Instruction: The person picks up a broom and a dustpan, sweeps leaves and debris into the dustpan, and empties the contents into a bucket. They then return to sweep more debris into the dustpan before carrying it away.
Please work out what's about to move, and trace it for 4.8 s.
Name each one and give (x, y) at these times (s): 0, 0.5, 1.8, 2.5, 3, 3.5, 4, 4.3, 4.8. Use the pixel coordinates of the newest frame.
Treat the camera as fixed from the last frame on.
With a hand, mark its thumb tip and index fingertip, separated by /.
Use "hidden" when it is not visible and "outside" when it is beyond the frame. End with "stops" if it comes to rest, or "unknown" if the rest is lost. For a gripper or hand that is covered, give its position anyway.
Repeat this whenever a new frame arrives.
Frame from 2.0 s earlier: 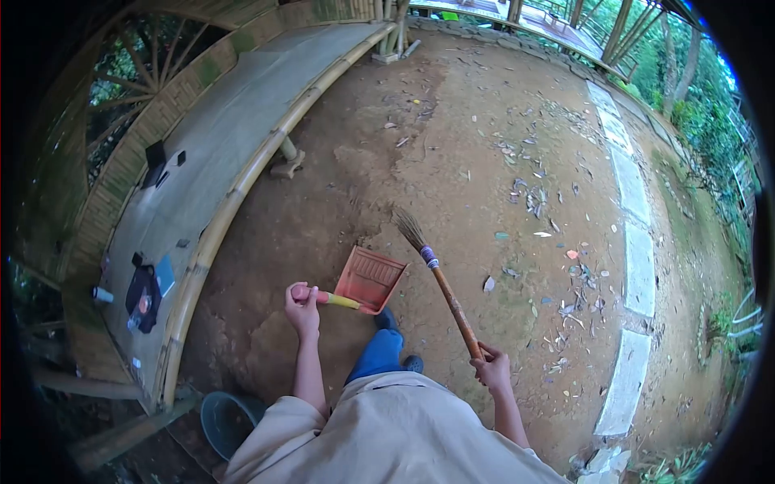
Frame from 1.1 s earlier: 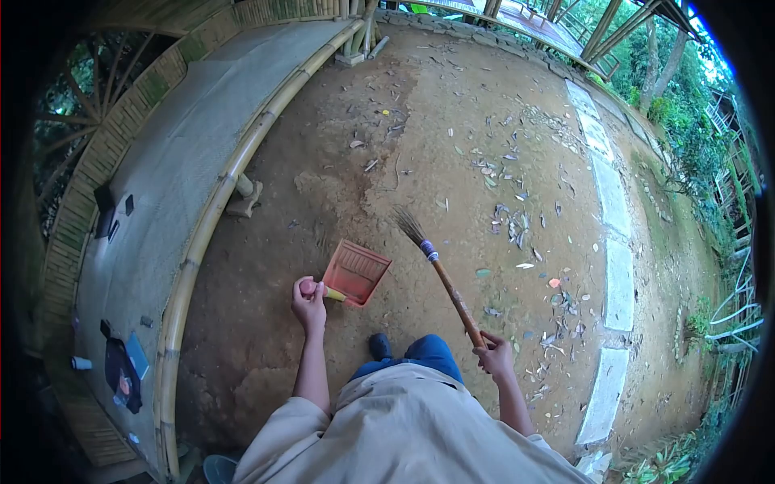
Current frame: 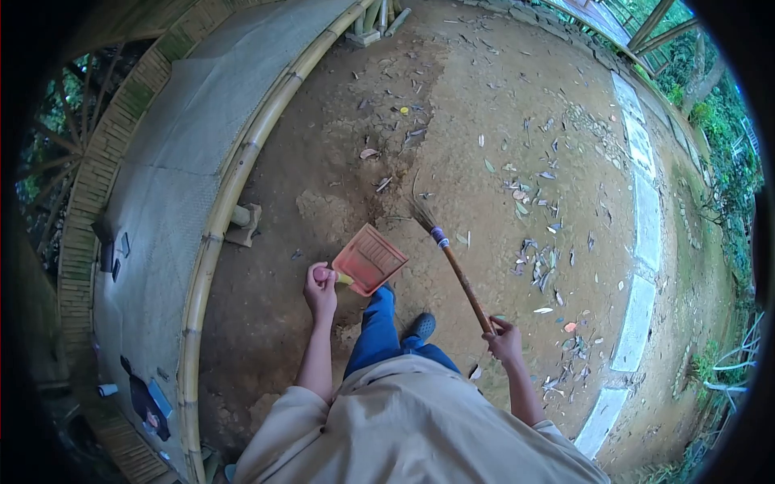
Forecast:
stick broom with wooden handle: (454, 263) (438, 203) (418, 209) (434, 192) (418, 211) (427, 200) (423, 169) (405, 190) (414, 185)
orange long-handled dustpan: (367, 260) (356, 205) (358, 191) (367, 185) (363, 190) (360, 185) (350, 180) (346, 179) (343, 184)
long thin bent twig: (413, 189) (413, 189) (413, 189) (413, 189) (413, 189) (345, 209) (337, 205) (336, 207) (334, 214)
left hand: (332, 272)/(325, 265) (339, 217)/(335, 210) (353, 199)/(348, 193) (347, 197)/(342, 191) (347, 200)/(341, 194) (338, 197)/(332, 192) (333, 187)/(327, 182) (330, 186)/(325, 181) (318, 197)/(312, 194)
right hand: (485, 338)/(492, 320) (463, 274)/(472, 261) (465, 269)/(469, 258) (464, 257)/(470, 244) (462, 266)/(463, 249) (470, 263)/(475, 250) (445, 216)/(452, 206) (453, 228)/(453, 216) (460, 237)/(464, 225)

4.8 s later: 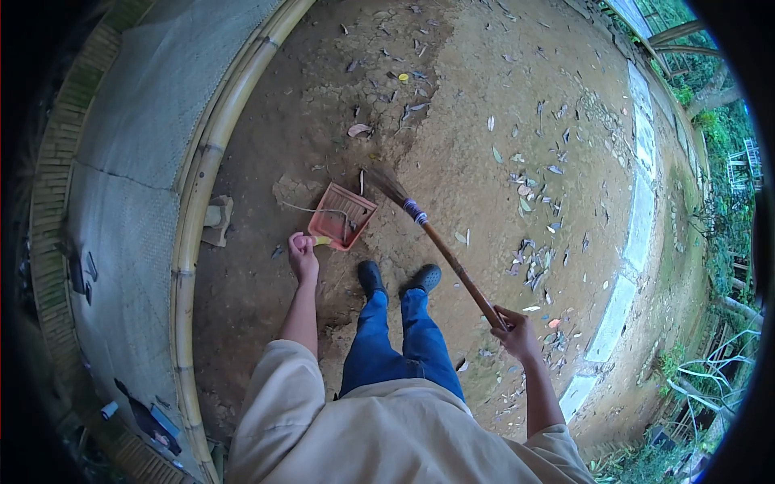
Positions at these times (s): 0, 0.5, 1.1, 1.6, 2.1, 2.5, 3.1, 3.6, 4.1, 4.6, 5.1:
stick broom with wooden handle: (441, 246) (430, 221) (410, 265) (434, 220) (413, 251) (411, 263) (412, 217) (407, 254) (405, 215) (414, 227) (417, 194)
orange long-handled dustpan: (341, 218) (320, 228) (317, 230) (321, 229) (320, 229) (317, 230) (326, 223) stops
long thin bent twig: (320, 211) (294, 223) (284, 231) (292, 226) (289, 227) (284, 229) (291, 224) (284, 225) (275, 222) (287, 218) (286, 214)
short pale stick: (362, 183) (362, 183) (342, 198) (325, 212) (324, 213) hidden hidden hidden hidden hidden hidden
left hand: (310, 238)/(301, 233) (305, 245)/(297, 238) (302, 254)/(294, 248) (305, 247)/(297, 241) (305, 247)/(298, 242) (300, 252)/(292, 247) (303, 248)/(294, 243) (302, 248)/(293, 242) (305, 250)/(296, 245) stops
right hand: (494, 332)/(497, 310) (468, 293)/(473, 272) (480, 341)/(479, 317) (484, 297)/(487, 274) (477, 311)/(475, 287) (480, 335)/(480, 311) (454, 286)/(458, 263) (483, 325)/(482, 300) (462, 280)/(462, 257) (503, 288)/(497, 263) (492, 246)/(486, 223)

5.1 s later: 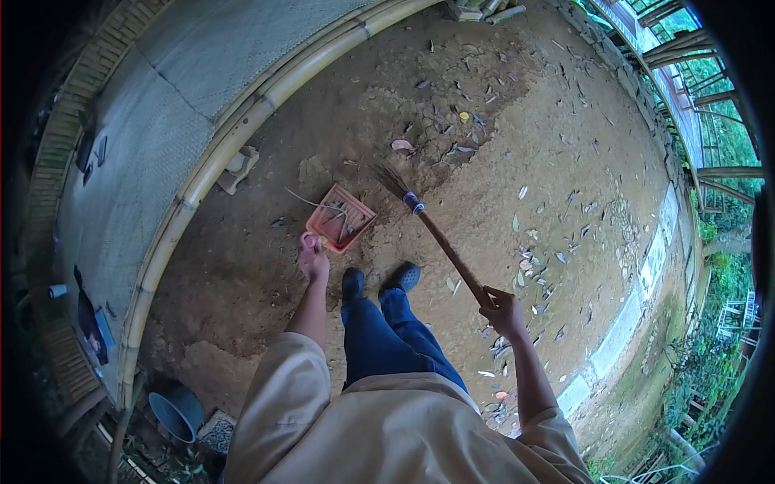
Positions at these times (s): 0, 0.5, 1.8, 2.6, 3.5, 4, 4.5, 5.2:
stick broom with wooden handle: (438, 236) (424, 264) (425, 235) (410, 220) (415, 224) (404, 252) (442, 239) (474, 160)
orange long-handled dustpan: (340, 219) (333, 226) (335, 210) (321, 227) (329, 226) (321, 234) (338, 213) (377, 155)
long thin bent twig: (320, 206) (316, 212) (316, 197) (302, 214) (309, 215) (303, 221) (317, 201) (361, 135)
left hand: (317, 241)/(310, 233) (313, 247)/(305, 241) (318, 232)/(308, 227) (303, 250)/(295, 245) (305, 256)/(297, 252) (300, 260)/(293, 255) (311, 242)/(301, 237) (350, 176)/(343, 167)
right hand: (484, 310)/(487, 288) (492, 330)/(491, 308) (499, 301)/(499, 278) (460, 282)/(462, 262) (471, 291)/(472, 268) (482, 307)/(479, 285) (512, 318)/(510, 295) (506, 226)/(511, 210)

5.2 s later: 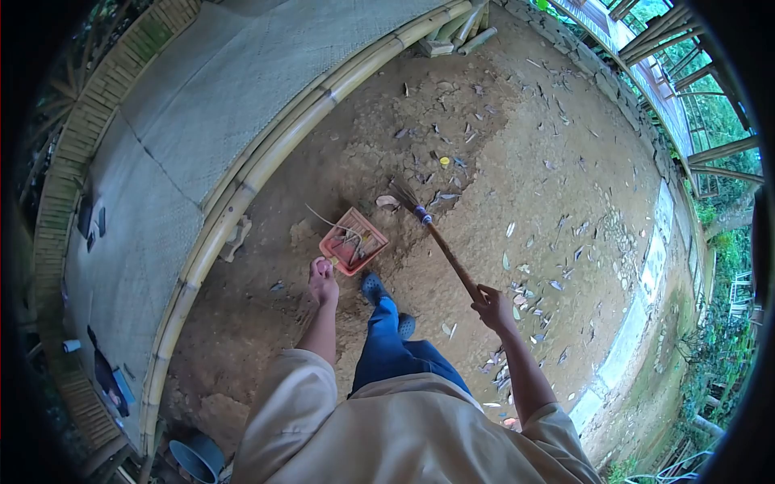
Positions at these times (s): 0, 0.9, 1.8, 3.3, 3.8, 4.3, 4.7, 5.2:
stick broom with wooden handle: (441, 243) (446, 222) (442, 233) (436, 225) (423, 229) (415, 250) (440, 227) (457, 242)
orange long-handled dustpan: (352, 242) (356, 225) (358, 224) (348, 229) (338, 234) (334, 237) (347, 230) (363, 221)
long thin bent twig: (335, 225) (339, 196) (343, 196) (332, 201) (322, 206) (317, 214) (325, 209) (346, 197)
broad pinkish dry leaf: (386, 201) (386, 201) hidden (339, 225) (330, 230) (337, 227) (342, 224) (363, 213)
left hand: (330, 265)/(323, 258) (335, 248)/(328, 241) (335, 247)/(328, 240) (323, 248)/(315, 243) (313, 253)/(306, 248) (314, 259)/(309, 252) (321, 253)/(314, 247) (341, 242)/(335, 234)
right hand: (474, 304)/(480, 286) (509, 287)/(511, 265) (515, 292)/(514, 272) (490, 281)/(492, 261) (477, 282)/(478, 263) (492, 300)/(489, 280) (505, 291)/(505, 271) (506, 302)/(508, 284)

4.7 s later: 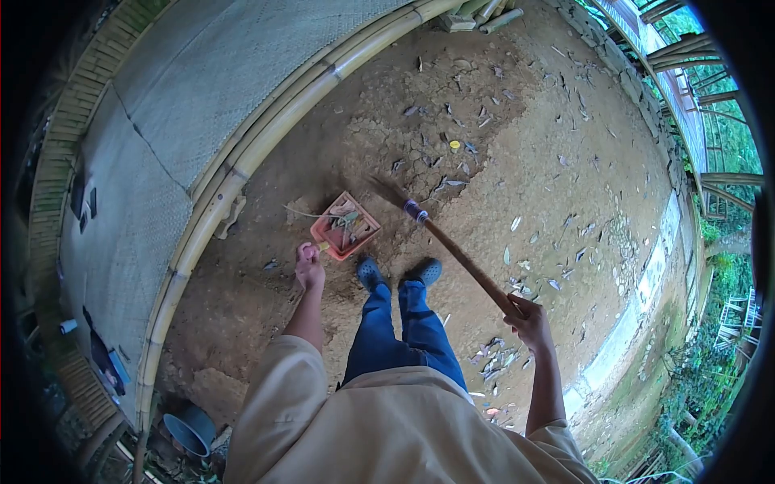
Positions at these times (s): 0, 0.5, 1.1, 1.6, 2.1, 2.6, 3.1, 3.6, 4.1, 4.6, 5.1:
stick broom with wooden handle: (446, 242) (462, 256) (470, 252) (469, 264) (448, 267) (474, 244) (454, 270) (472, 247) (467, 217) (457, 240) (464, 222)
orange long-handled dustpan: (344, 226) (361, 218) (363, 216) (361, 218) (362, 219) (367, 216) (367, 217) (370, 217) (368, 209) (367, 211) (356, 219)
long thin bent twig: (318, 217) (351, 202) (366, 198) (373, 195) (371, 192) (403, 171) stops
broad pinkish dry leaf: (340, 207) (366, 196) (367, 195) (370, 199) (370, 196) (371, 194) (369, 192) (366, 190) (365, 189) (359, 193) (347, 201)
left hand: (315, 250)/(308, 244) (337, 240)/(330, 231) (342, 235)/(338, 225) (341, 243)/(338, 233) (343, 243)/(340, 232) (343, 243)/(339, 233) (342, 237)/(336, 228) (341, 232)/(334, 224) (338, 225)/(330, 217) (335, 227)/(325, 221) (321, 242)/(311, 237)
right hand: (506, 321)/(509, 298) (504, 328)/(509, 307) (511, 329)/(517, 309) (509, 334)/(514, 314) (509, 344)/(511, 324) (509, 319)/(516, 299) (509, 339)/(511, 319) (517, 322)/(522, 302) (503, 289)/(510, 268) (507, 311)/(509, 293) (506, 297)/(512, 277)

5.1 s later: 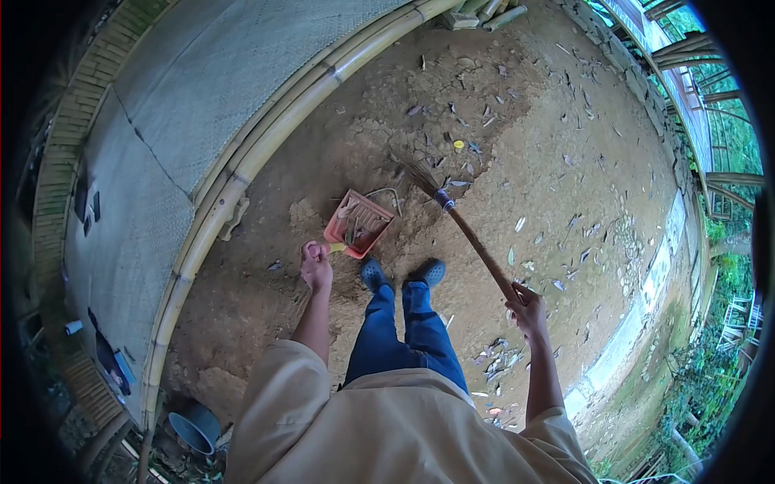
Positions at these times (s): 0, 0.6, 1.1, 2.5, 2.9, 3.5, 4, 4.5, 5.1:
stick broom with wooden handle: (466, 229) (441, 255) (441, 264) (449, 235) (468, 246) (464, 235) (453, 256) (459, 237) (444, 249)
orange long-handled dustpan: (357, 224) (339, 236) (338, 237) (365, 198) (372, 204) (363, 205) (363, 207) (368, 206) (362, 210)
long thin bent twig: (379, 190) (379, 190) (308, 243) (369, 200) (379, 200) (382, 208) stops
broad pinkish dry leaf: (349, 206) (328, 221) (327, 222) (359, 179) (362, 188) (357, 188) (356, 192) (361, 188) (355, 192)
left hand: (323, 248)/(313, 243) (316, 257)/(309, 252) (316, 259)/(306, 255) (342, 224)/(332, 216) (340, 226)/(332, 219) (337, 230)/(330, 222) (334, 228)/(327, 220) (338, 227)/(330, 220) (333, 231)/(325, 224)
right hand: (507, 304)/(513, 285) (499, 322)/(501, 303) (517, 337)/(514, 317) (484, 307)/(491, 287) (516, 342)/(522, 322) (497, 310)/(504, 291) (513, 340)/(515, 318) (497, 314)/(505, 294) (495, 321)/(497, 302)

